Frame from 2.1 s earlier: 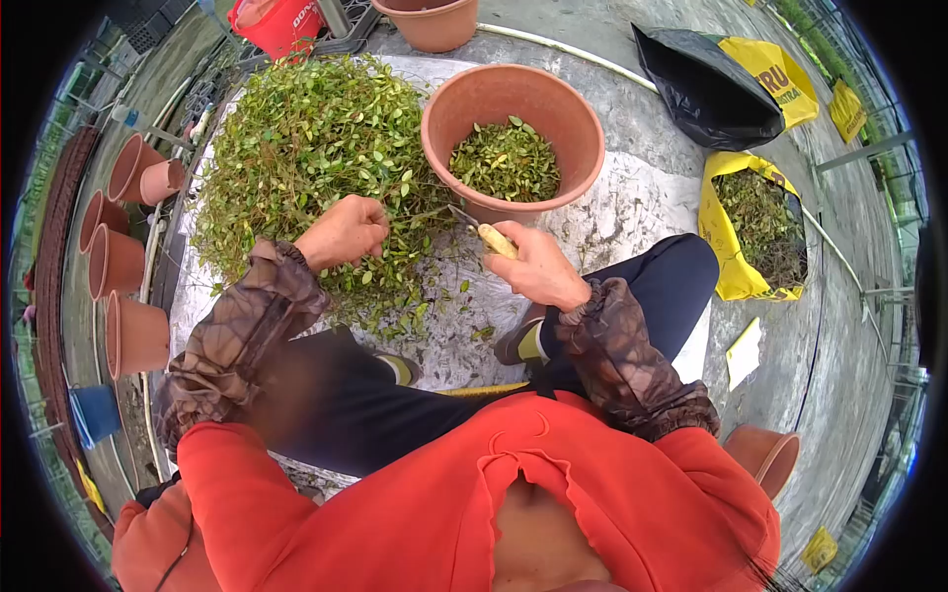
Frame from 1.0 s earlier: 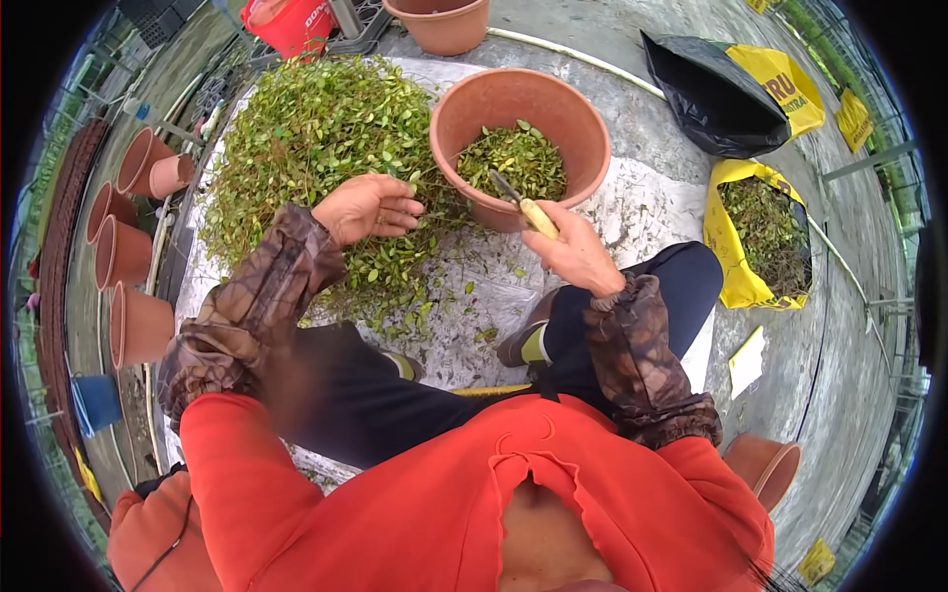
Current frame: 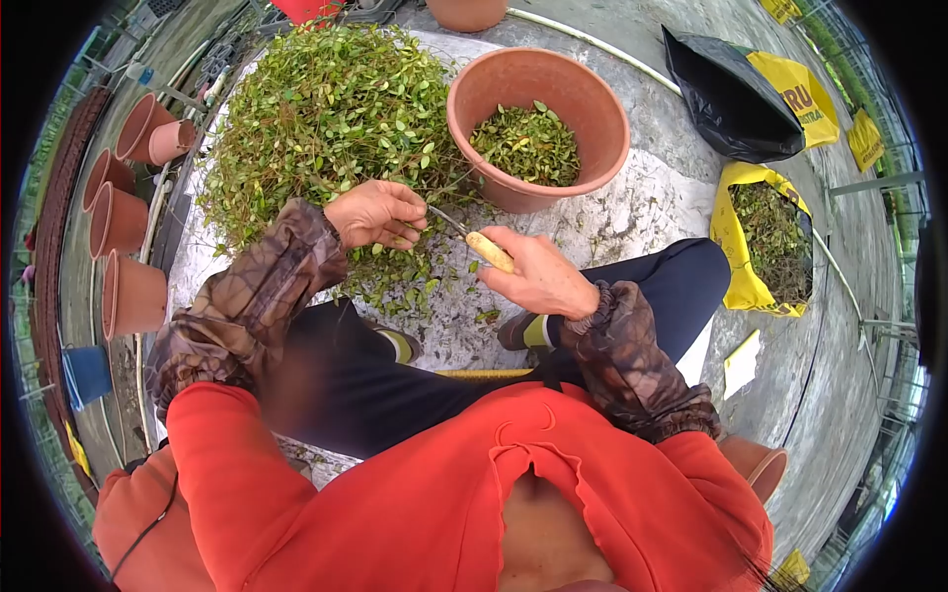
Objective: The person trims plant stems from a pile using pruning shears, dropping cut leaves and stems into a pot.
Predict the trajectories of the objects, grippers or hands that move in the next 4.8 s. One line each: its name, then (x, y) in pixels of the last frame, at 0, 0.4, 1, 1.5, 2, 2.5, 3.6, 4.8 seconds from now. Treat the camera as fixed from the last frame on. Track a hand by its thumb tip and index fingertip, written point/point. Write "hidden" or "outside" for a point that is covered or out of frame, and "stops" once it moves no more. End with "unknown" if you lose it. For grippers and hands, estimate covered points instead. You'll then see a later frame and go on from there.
yellow-handled pruning shears: (474, 240) (470, 243) (464, 251) (552, 170) (555, 173) (534, 180) (618, 234) (667, 257)
thin leafy plant stem: (434, 200) (441, 210) (438, 195) (509, 177) hidden hidden hidden hidden
long leafy plant stem: hidden hidden hidden hidden hidden (508, 199) (556, 220) (603, 227)
left hand: (422, 209)/(421, 208) (426, 218)/(425, 204) (441, 185)/(437, 176) (504, 165)/(504, 169) (405, 101)/(395, 97) (498, 224)/(504, 221) (313, 104)/(344, 88) (450, 177)/(471, 245)
right hand: (486, 272)/(483, 245) (481, 277)/(479, 249) (479, 288)/(472, 255) (550, 193)/(557, 174) (556, 198)/(561, 173) (537, 196)/(527, 183) (616, 253)/(610, 233) (654, 300)/(662, 250)

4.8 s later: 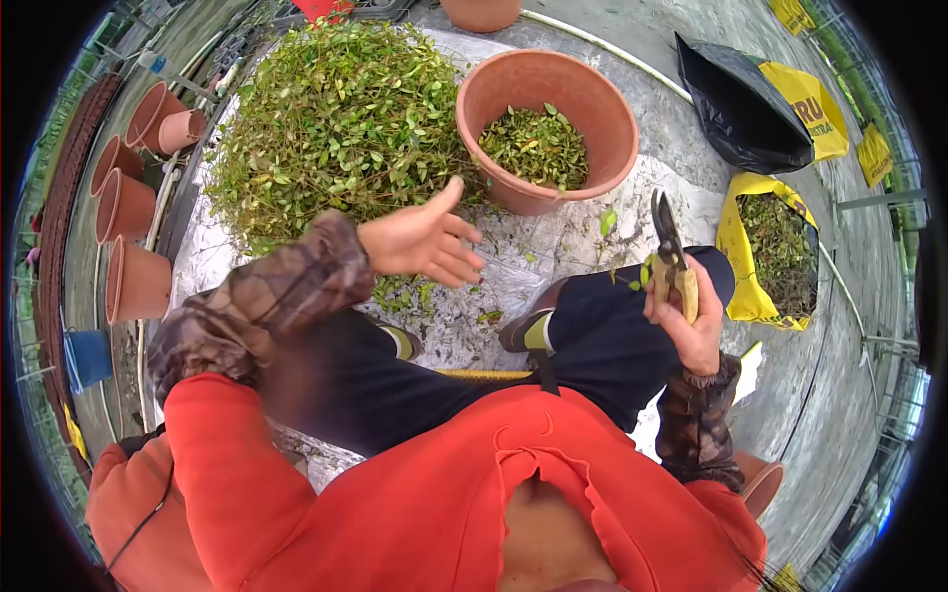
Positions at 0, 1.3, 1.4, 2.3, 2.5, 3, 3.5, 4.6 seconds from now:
yellow-handled pruning shears: (671, 265) (543, 168) (545, 164) (529, 183) (512, 178) (543, 176) (529, 193) (548, 180)
long leafy plant stem: (607, 232) (490, 145) (494, 144) (462, 157) (445, 171) (499, 159) (486, 170) (461, 165)
left hand: (456, 176)/(475, 245) (485, 145)/(491, 162) (492, 145)/(496, 162) (450, 171)/(449, 176) (437, 179)/(434, 184) (495, 158)/(493, 162) (483, 168)/(481, 173) (450, 174)/(449, 176)
right hand: (656, 308)/(666, 257) (539, 199)/(543, 173) (537, 194)/(542, 169) (524, 213)/(527, 191) (510, 206)/(514, 185) (537, 206)/(544, 185) (527, 222)/(533, 188) (546, 208)/(551, 191)

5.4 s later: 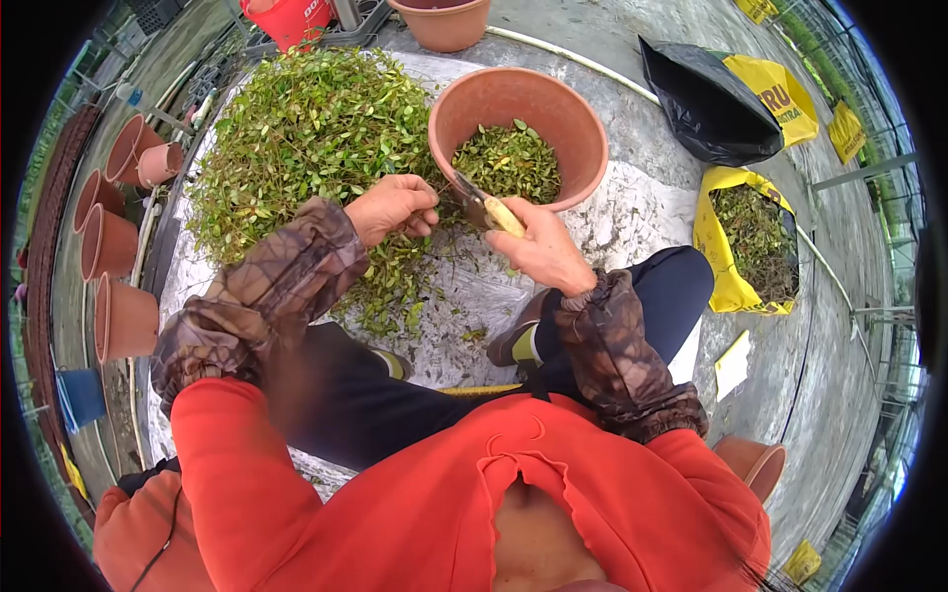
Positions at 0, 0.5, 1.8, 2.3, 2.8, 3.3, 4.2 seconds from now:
yellow-handled pruning shears: (490, 206) (541, 186) (533, 177) (492, 197) (461, 194) (509, 179) (512, 188)
long leafy plant stem: (441, 198) (462, 194) (452, 198) (428, 192) (406, 197) (458, 175) (474, 166)
left hand: (436, 197)/(434, 201) (457, 192)/(457, 195) (445, 197)/(443, 202) (420, 195)/(418, 198) (397, 208)/(395, 211) (453, 181)/(453, 184) (470, 170)/(470, 171)
right hand: (491, 235)/(493, 209) (537, 208)/(547, 189) (535, 201)/(541, 184) (490, 229)/(490, 211) (462, 210)/(457, 205) (506, 207)/(514, 186) (509, 215)/(513, 200)

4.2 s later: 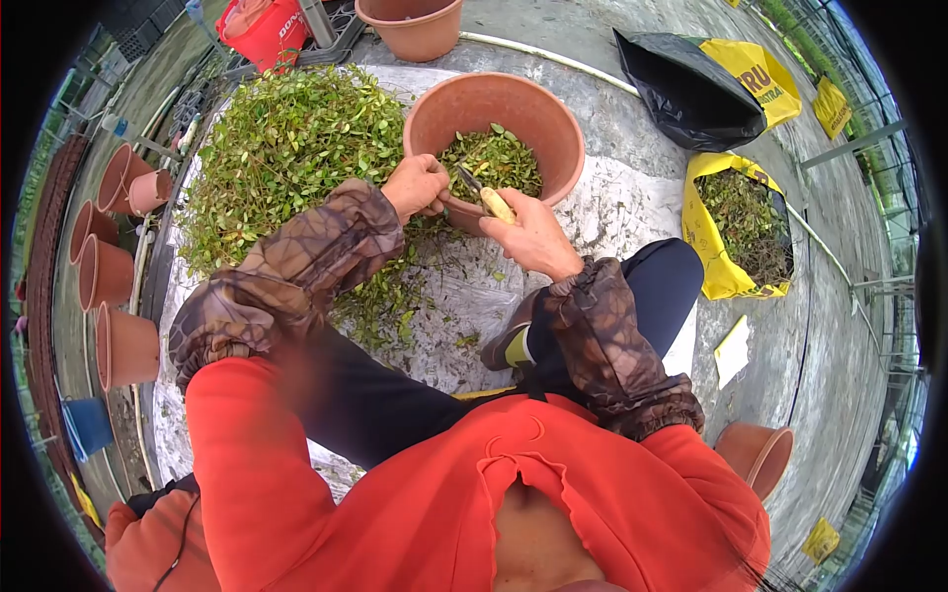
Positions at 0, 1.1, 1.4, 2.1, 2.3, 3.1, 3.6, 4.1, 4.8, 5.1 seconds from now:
yellow-handled pruning shears: (486, 194) (497, 193) (475, 209) (478, 218) (470, 236) (474, 212) (455, 217) (511, 187) (458, 210) (468, 208)
long leafy plant stem: (449, 175) (434, 199) (408, 233) (413, 232) (419, 204) (417, 199) (428, 180) (428, 204) (395, 209) (425, 200)
left hand: (444, 179)/(445, 180) (431, 207)/(429, 209) (395, 243)/(394, 248) (394, 243)/(394, 245) (406, 214)/(405, 220) (419, 193)/(421, 193) (430, 170)/(432, 177) (427, 205)/(426, 209) (384, 223)/(383, 227) (422, 202)/(420, 207)
right hand: (484, 221)/(488, 205) (499, 222)/(507, 199) (484, 236)/(485, 219) (484, 247)/(482, 218) (484, 262)/(481, 236) (475, 245)/(476, 220) (461, 248)/(462, 219) (508, 210)/(519, 189) (466, 239)/(466, 216) (474, 237)/(475, 216)

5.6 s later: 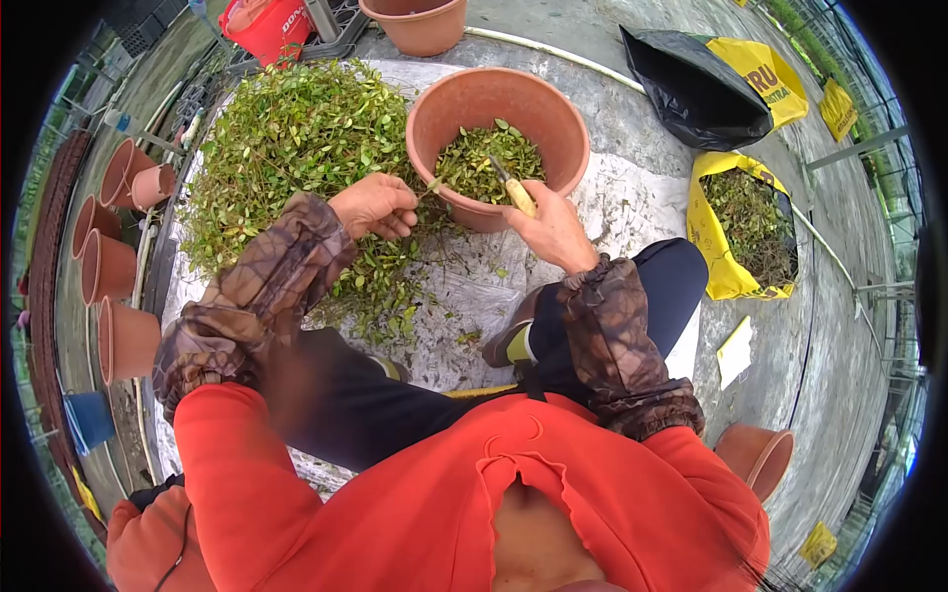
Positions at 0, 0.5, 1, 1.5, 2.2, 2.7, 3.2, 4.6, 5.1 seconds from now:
yellow-handled pruning shears: (512, 186) (443, 203) (473, 191) (521, 184) (495, 203) (468, 223) (442, 231) (494, 182) (520, 199)
long leafy plant stem: (425, 192) (376, 227) (419, 190) (426, 193) (450, 192) (424, 193) (407, 202) (440, 186) (459, 188)
left hand: (416, 200)/(414, 206) (360, 233)/(358, 239) (411, 194)/(408, 200) (419, 195)/(418, 200) (442, 191)/(445, 194) (423, 179)/(425, 187) (396, 201)/(401, 207) (436, 182)/(439, 190) (462, 183)/(459, 186)
right hand: (513, 211)/(521, 195) (447, 229)/(447, 206) (473, 220)/(474, 202) (515, 212)/(518, 201) (495, 230)/(502, 217) (477, 259)/(476, 227) (452, 265)/(452, 233) (501, 212)/(503, 186) (520, 226)/(523, 207)

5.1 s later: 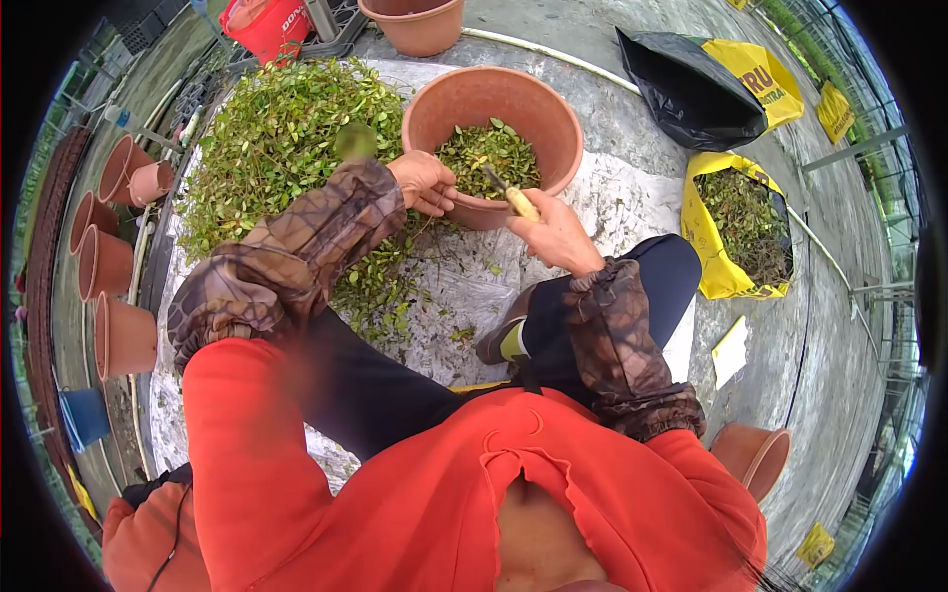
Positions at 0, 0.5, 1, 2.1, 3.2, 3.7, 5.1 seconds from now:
yellow-handled pruning shears: (512, 194) (508, 191) (493, 204) (496, 203) (476, 211) (421, 235) (506, 188)
thin leafy plant stem: hidden hidden hidden hidden (425, 182) (377, 202) (443, 186)
left hand: (456, 178)/(454, 181) (455, 262)/(459, 252) (252, 156)/(255, 152) (310, 155)/(318, 149) (406, 189)/(414, 181) (364, 227)/(364, 219) (442, 180)/(440, 188)
right hand: (513, 220)/(516, 202) (506, 217)/(510, 195) (493, 229)/(497, 201) (498, 230)/(501, 202) (479, 240)/(480, 220) (423, 260)/(417, 242) (506, 218)/(512, 192)

